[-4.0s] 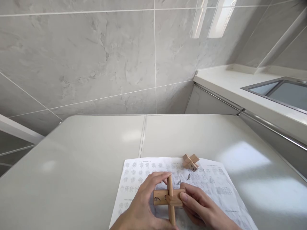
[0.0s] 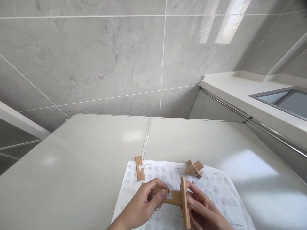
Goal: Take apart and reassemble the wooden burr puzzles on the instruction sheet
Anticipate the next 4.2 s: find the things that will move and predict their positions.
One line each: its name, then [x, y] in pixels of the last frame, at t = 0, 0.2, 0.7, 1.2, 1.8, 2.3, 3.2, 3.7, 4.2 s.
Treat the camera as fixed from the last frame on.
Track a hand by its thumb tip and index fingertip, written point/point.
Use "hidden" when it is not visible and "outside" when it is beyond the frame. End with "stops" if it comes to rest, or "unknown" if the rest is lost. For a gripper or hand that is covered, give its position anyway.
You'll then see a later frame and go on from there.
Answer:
flat wooden slat with oval slot: [185, 203] [185, 203] [186, 201] [187, 201] [192, 211] [209, 203] [144, 172] [140, 173] [141, 171]
flat notched wooden slat marked 3: [170, 197] [170, 197] [172, 196] [171, 195] [173, 205] [147, 181] [129, 173] [125, 173] [125, 173]
left hand: [169, 188]/[168, 196] [169, 188]/[168, 196] [169, 188]/[169, 196] [167, 186]/[167, 195] [170, 195]/[171, 201] [144, 174]/[146, 179] [128, 178]/[127, 169] [126, 179]/[125, 173] [143, 194]/[148, 188]
right hand: [185, 195]/[181, 198] [186, 198]/[179, 199] [187, 197]/[180, 199] [186, 196]/[182, 198] [192, 209]/[185, 205] [195, 191]/[195, 199] [149, 171]/[145, 166] [145, 170]/[141, 163] [196, 179]/[191, 179]

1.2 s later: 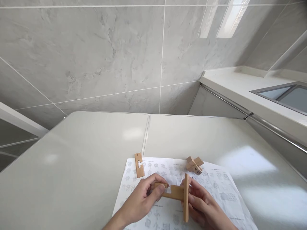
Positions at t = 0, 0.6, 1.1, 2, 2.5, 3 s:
flat wooden slat with oval slot: [186, 197] [191, 207] [208, 199] [144, 169] [139, 170] [140, 168]
flat notched wooden slat marked 3: [170, 192] [172, 202] [146, 178] [128, 170] [124, 170] [124, 171]
pale wooden block with side notch: [194, 165] [194, 165] [194, 165] [194, 165] [194, 165] [189, 161]
left hand: [167, 182]/[167, 191] [169, 192]/[170, 197] [143, 171]/[145, 176] [127, 175]/[126, 167] [125, 176]/[124, 170] [142, 190]/[147, 185]
right hand: [185, 192]/[181, 194] [191, 205]/[184, 201] [194, 187]/[195, 195] [148, 168]/[145, 163] [145, 167]/[140, 160] [195, 176]/[191, 176]

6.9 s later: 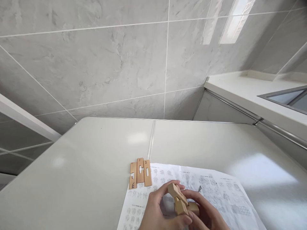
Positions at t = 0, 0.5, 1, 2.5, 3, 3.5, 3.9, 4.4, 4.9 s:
pale notched wooden block: [193, 208] [192, 206] [192, 204] [190, 186] [188, 197] [187, 208] [139, 211] [133, 213] [132, 206]
pale wooden block with side notch: [177, 193] [170, 187] [176, 191] [185, 199] [183, 201] [181, 208] [133, 217] [127, 221] [127, 213]
pale U-shaped wooden block: [180, 207] [172, 199] [176, 202] [178, 202] [178, 204] [174, 210] [126, 223] [120, 228] [121, 221]
left hand: [192, 222]/[181, 185] [184, 213]/[174, 182] [191, 222]/[178, 183] [185, 219]/[179, 189] [182, 218]/[183, 188] [186, 222]/[183, 190] [140, 212]/[130, 191] [137, 209]/[121, 188] [124, 159]/[122, 157]

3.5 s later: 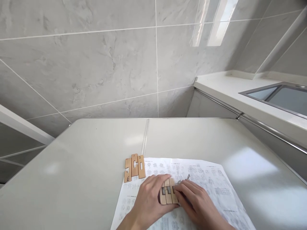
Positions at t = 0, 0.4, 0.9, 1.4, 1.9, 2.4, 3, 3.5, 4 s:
flat notched wooden slat marked 1: [134, 165] [134, 165] [134, 165] [134, 165] [134, 165] [134, 165] [134, 165] [135, 164] [161, 175]
flat wooden slat with oval slot: [141, 166] [141, 166] [141, 166] [141, 166] [141, 166] [141, 166] [141, 166] [141, 167] [165, 183]
flat notched wooden slat marked 3: [128, 170] [128, 170] [128, 170] [128, 170] [128, 170] [126, 170] [126, 168] [129, 164] [158, 168]
pale notched wooden block: [174, 191] [132, 195] [126, 195] [126, 191] stops
pale wooden block with side notch: [168, 192] [127, 200] [121, 201] [122, 197] stops
pale U-shaped wooden block: [163, 194] [120, 205] [116, 207] [117, 204] stops
left hand: [176, 207]/[172, 179] [134, 202]/[125, 185] [131, 200]/[116, 183] [118, 156]/[117, 155] [123, 154]/[123, 154] [129, 159]/[129, 157] [128, 157]/[128, 154] [135, 167]/[133, 162] [159, 182]/[161, 170]

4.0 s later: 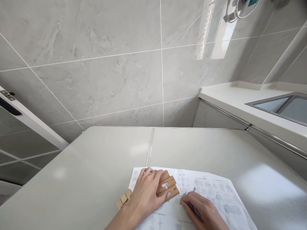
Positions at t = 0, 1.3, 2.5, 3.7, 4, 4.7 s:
flat notched wooden slat marked 1: [166, 184] [176, 192] hidden hidden hidden hidden
flat wooden slat with oval slot: [170, 193] [177, 222] [189, 185] [185, 187] [178, 190] [180, 191]
flat notched wooden slat marked 3: [164, 177] [171, 180] [177, 190] [176, 192] [180, 192] [177, 197]
left hand: [164, 191]/[166, 179] [169, 177]/[166, 190] [175, 186]/[176, 200] [174, 187]/[176, 202] [176, 188]/[179, 202] [182, 198]/[185, 204]
right hand: [184, 201]/[185, 211] [175, 225]/[186, 226] [192, 198]/[186, 178] [191, 202]/[186, 180] [188, 206]/[181, 183] [191, 203]/[187, 180]

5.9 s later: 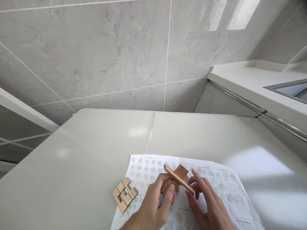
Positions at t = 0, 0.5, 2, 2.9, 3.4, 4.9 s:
flat notched wooden slat marked 1: hidden [172, 186] [201, 209] [191, 210] [191, 208] [227, 163]
flat wooden slat with oval slot: [179, 179] [169, 170] [187, 216] [184, 222] [183, 219] [224, 167]
flat notched wooden slat marked 3: [175, 180] [167, 171] [180, 199] [186, 205] [188, 207] [227, 165]
left hand: [175, 184]/[179, 186] [165, 174]/[168, 178] [188, 195]/[180, 209] [183, 192]/[181, 203] outside/[191, 186] [186, 201]/[188, 194]
right hand: [190, 191]/[191, 169] [185, 189]/[178, 177] [204, 186]/[197, 191] [188, 196]/[184, 202] [186, 192]/[183, 196] [236, 164]/[236, 167]

